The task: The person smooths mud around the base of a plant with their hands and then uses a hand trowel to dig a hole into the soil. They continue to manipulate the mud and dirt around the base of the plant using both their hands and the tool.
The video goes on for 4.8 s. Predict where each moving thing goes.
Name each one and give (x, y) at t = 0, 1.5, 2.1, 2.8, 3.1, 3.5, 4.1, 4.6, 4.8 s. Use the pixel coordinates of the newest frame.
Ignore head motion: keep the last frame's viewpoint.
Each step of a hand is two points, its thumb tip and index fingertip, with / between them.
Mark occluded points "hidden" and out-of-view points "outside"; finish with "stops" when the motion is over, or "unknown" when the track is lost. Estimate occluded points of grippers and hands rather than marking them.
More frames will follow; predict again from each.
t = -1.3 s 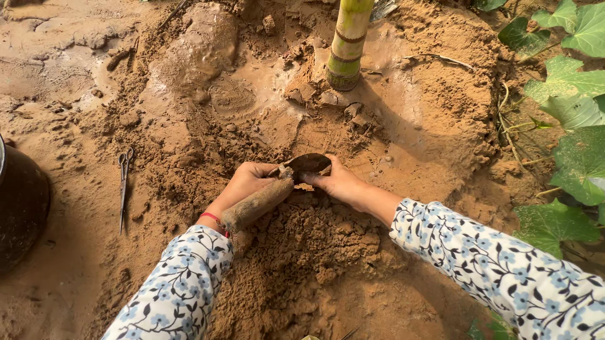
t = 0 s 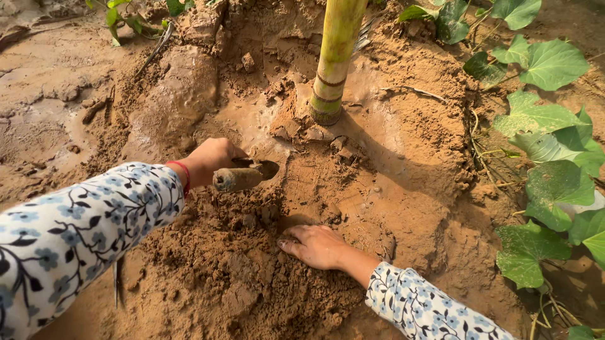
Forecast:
hand trowel with wooden handle: (246, 176) (291, 199) (262, 240) (263, 227) (259, 190) (253, 176) (242, 165) (247, 175) (245, 171)
left hand: (248, 172)/(247, 161) (279, 202)/(279, 197) (258, 231)/(264, 216) (256, 222)/(260, 214) (254, 195)/(258, 187) (237, 185)/(245, 171) (236, 169)/(233, 164) (238, 178)/(239, 168) (234, 178)/(236, 167)
right hand: (281, 244)/(289, 229) (302, 216)/(299, 209) (288, 234)/(282, 218) (285, 230)/(290, 216) (266, 212)/(282, 218) (239, 235)/(255, 223) (216, 225)/(236, 209) (234, 225)/(256, 215) (233, 223)/(260, 224)

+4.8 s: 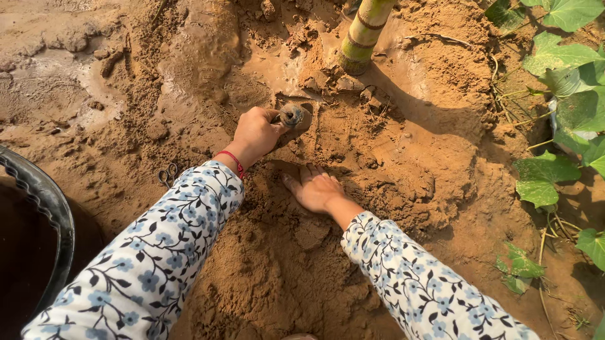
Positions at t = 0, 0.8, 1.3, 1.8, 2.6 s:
hand trowel with wooden handle: (293, 121) (302, 118) (299, 102) (294, 95) (297, 88)
left hand: (283, 127)/(283, 117) (295, 124)/(294, 112) (293, 109)/(290, 98) (283, 99)/(285, 88) (282, 83)/(293, 79)
right hand: (285, 171)/(304, 174) (321, 174)/(338, 189) (333, 163)/(329, 165) (301, 167)/(310, 171) (284, 162)/(303, 145)

